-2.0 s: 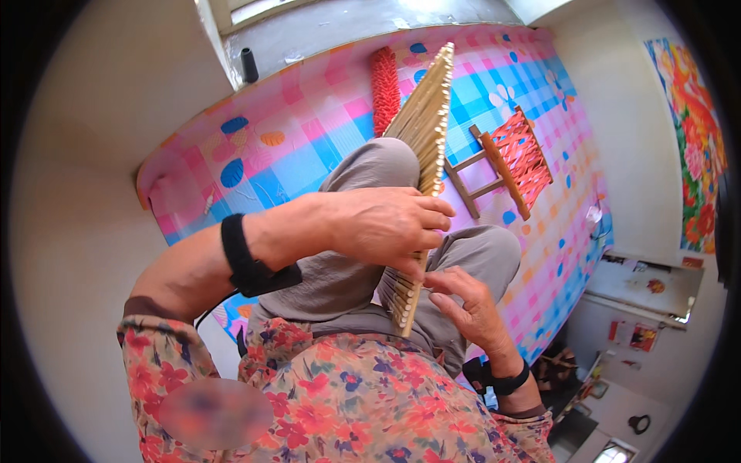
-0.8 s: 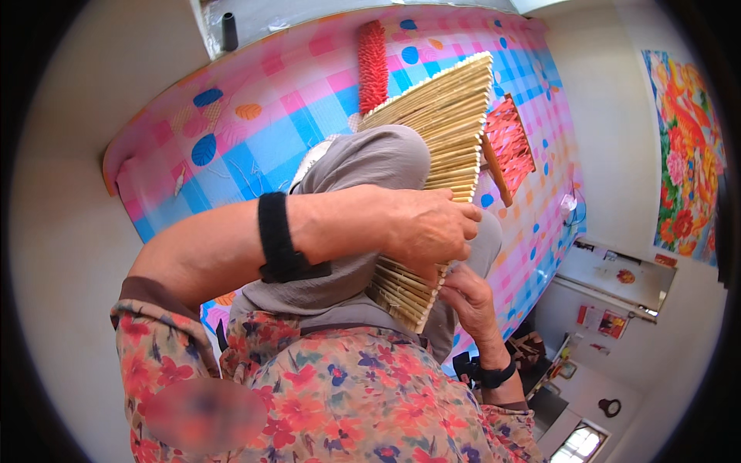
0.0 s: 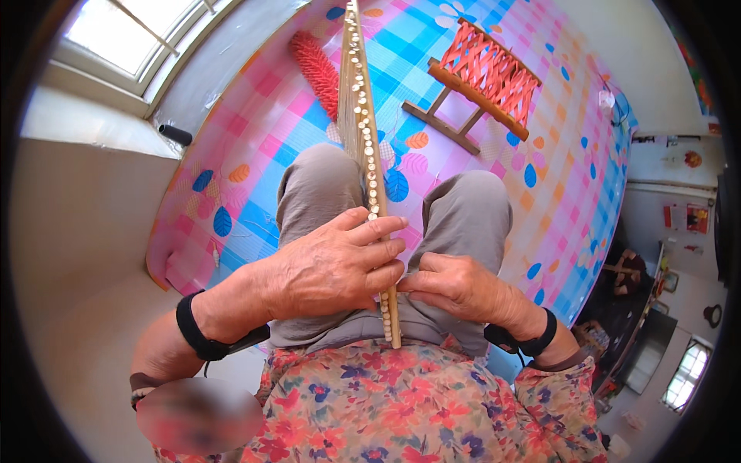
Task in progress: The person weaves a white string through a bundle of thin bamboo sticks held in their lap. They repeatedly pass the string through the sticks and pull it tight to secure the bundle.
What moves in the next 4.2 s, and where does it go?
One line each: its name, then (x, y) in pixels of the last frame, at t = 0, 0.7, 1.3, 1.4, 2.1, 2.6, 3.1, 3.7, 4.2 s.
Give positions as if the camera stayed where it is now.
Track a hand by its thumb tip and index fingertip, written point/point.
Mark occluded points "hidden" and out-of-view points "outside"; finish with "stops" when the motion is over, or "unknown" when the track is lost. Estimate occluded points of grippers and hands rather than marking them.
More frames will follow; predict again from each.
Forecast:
panel of thin bamboo sticks: (366, 156) (374, 182) (374, 182) (378, 180) (374, 181) (372, 184) (400, 155) (409, 153) (396, 145)
white string with needle: hidden (409, 280) (409, 276) (409, 275) (403, 278) (403, 275) (450, 284) hidden hidden
left hand: (371, 299)/(394, 268) (360, 299)/(383, 270) (366, 292)/(380, 269) (369, 291)/(383, 267) (366, 286)/(382, 266) (363, 287)/(380, 270) (428, 263)/(431, 251) (433, 254)/(439, 243) (428, 266)/(422, 259)
right hand: (415, 297)/(404, 287) (430, 296)/(427, 291) (423, 298)/(421, 293) (430, 293)/(427, 289) (437, 301)/(432, 290) (422, 298)/(420, 293) (456, 270)/(445, 264) (465, 275)/(459, 266) (446, 276)/(448, 261)

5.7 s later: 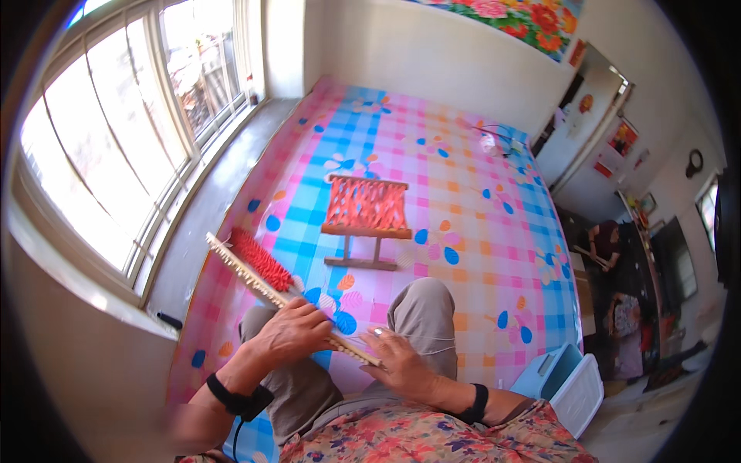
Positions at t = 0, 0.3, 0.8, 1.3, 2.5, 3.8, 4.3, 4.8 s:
panel of thin bamboo sticks: (289, 306) (302, 321) (336, 324) (405, 318) (401, 307) (389, 302) (391, 303) (380, 303)
white string with needle: hidden hidden hidden hidden (441, 316) (399, 323) (399, 341) (440, 354)
left hand: (329, 346)/(322, 332) (323, 331)/(317, 314) (297, 317)/(274, 302) (317, 353)/(319, 324) (406, 368)/(409, 343) (405, 360)/(401, 338) (403, 368)/(399, 345) (397, 366)/(396, 351)
right hand: (361, 367)/(362, 334) (364, 344)/(363, 316) (357, 323)/(366, 296) (402, 377)/(417, 346) (429, 362)/(428, 344) (485, 391)/(487, 389) (411, 369)/(408, 344) (458, 374)/(451, 382)

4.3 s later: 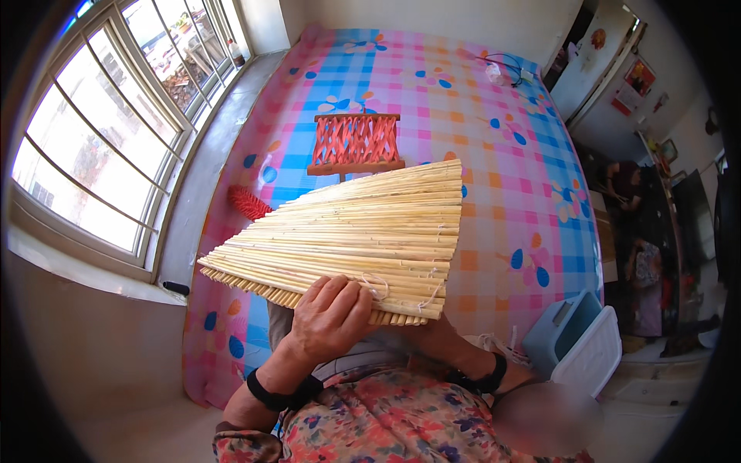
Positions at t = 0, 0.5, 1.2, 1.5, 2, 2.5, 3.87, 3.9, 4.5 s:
panel of thin bamboo sticks: (357, 241) (346, 241) (353, 232) (354, 228) (338, 226) (295, 245) (294, 234) stops
white string with needle: (376, 284) (437, 298) (411, 309) (400, 302) (412, 306) (438, 270) (482, 239) (482, 240) (498, 208)
left hand: (375, 315)/(366, 289) (370, 314)/(364, 296) (360, 281)/(360, 253) (356, 256)/(362, 230) (337, 235)/(332, 222) (306, 233)/(296, 225) (321, 211)/(312, 203) (321, 212)/(312, 203) (323, 211)/(317, 207)
right hand: (391, 317)/(386, 287) (456, 321)/(450, 330) (483, 297)/(470, 327) (420, 346)/(415, 363) (463, 310)/(445, 320) (495, 285)/(493, 288) (628, 285)/(626, 284) (631, 281)/(630, 280) (681, 231)/(682, 220)

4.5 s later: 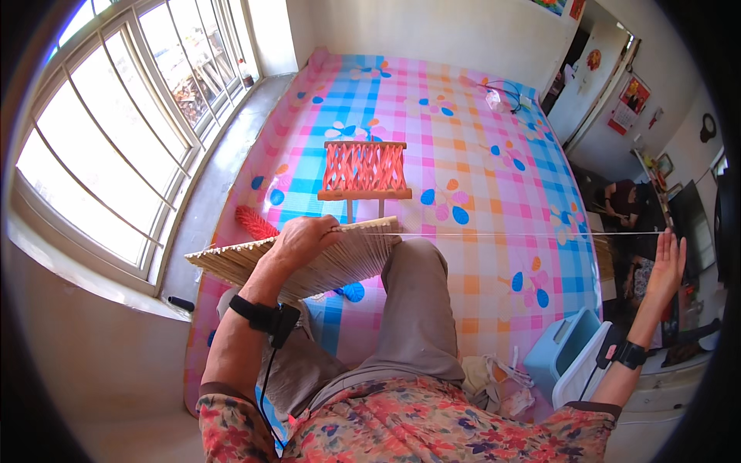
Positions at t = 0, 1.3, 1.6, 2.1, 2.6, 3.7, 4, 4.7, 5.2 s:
panel of thin bamboo sticks: (315, 259) (285, 247) (280, 244) (275, 244) (278, 249) (330, 290) stops
white string with needle: (504, 234) (410, 255) (403, 254) (399, 252) (403, 255) (440, 271) stops
left hand: (342, 235)/(335, 230) (283, 232)/(281, 223) (278, 233)/(276, 223) (275, 233)/(273, 224) (287, 247)/(281, 236) (353, 337)/(348, 313) (350, 334)/(350, 316) (351, 337)/(353, 318) (353, 338)/(355, 320)
right hand: (678, 245)/(679, 235) (322, 241)/(314, 226) (318, 240)/(309, 226) (315, 238)/(306, 226) (320, 251)/(310, 238) (392, 345)/(387, 344) (398, 355)/(391, 358) (399, 355)/(396, 355) (398, 354)/(403, 361)

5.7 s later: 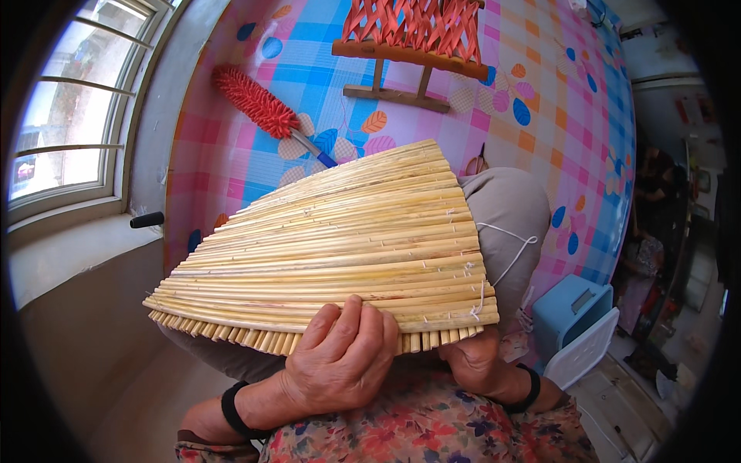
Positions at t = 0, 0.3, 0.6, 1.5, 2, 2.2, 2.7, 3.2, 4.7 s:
panel of thin bamboo sticks: (345, 247) (346, 245) (345, 247) (339, 255) (328, 259) (329, 257) (328, 259) (287, 278) (225, 272)
white string with needle: (522, 241) (522, 241) (519, 239) (514, 244) (516, 244) (517, 243) (513, 242) (371, 290) (451, 164)
left hand: (380, 343)/(386, 318) (379, 337)/(387, 315) (383, 332)/(387, 307) (391, 318)/(396, 290) (396, 309)/(399, 284) (400, 306)/(405, 283) (400, 304)/(403, 282) (356, 321)/(358, 310) (330, 308)/(319, 302)
right hand: (433, 343)/(441, 356) (433, 338)/(436, 350) (435, 331)/(437, 347) (424, 296)/(420, 300) (437, 280)/(436, 282) (438, 276)/(438, 276) (439, 274)/(429, 271) (427, 302)/(431, 287) outside

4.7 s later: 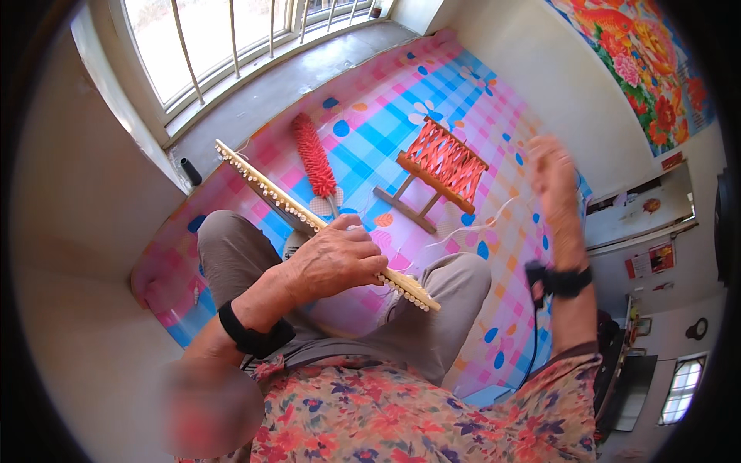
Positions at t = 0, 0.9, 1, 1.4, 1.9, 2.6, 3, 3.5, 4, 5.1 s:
panel of thin bamboo sticks: (318, 228) (315, 219) (314, 217) (314, 217) (334, 230) (346, 242) (347, 255) (348, 251) (339, 256) (336, 256)
white string with needle: (463, 229) (412, 245) (431, 226) (440, 221) (415, 203) (427, 213) (406, 264) (388, 252) (383, 254) (379, 257)
left hand: (374, 283)/(380, 269) (383, 273)/(379, 261) (383, 274)/(378, 262) (381, 278)/(385, 257) (381, 283)/(377, 272) (358, 291)/(374, 270) (327, 295)/(344, 279) (345, 311)/(339, 296) (327, 306)/(336, 302) (327, 306)/(337, 302)
right hand: (530, 149)/(525, 150) (437, 227)/(432, 224) (463, 200)/(460, 196) (483, 166)/(480, 170) (424, 137)/(425, 137) (452, 160)/(446, 161) (457, 241)/(444, 237) (398, 313)/(391, 304) (398, 310)/(397, 303) (402, 320)/(384, 310)

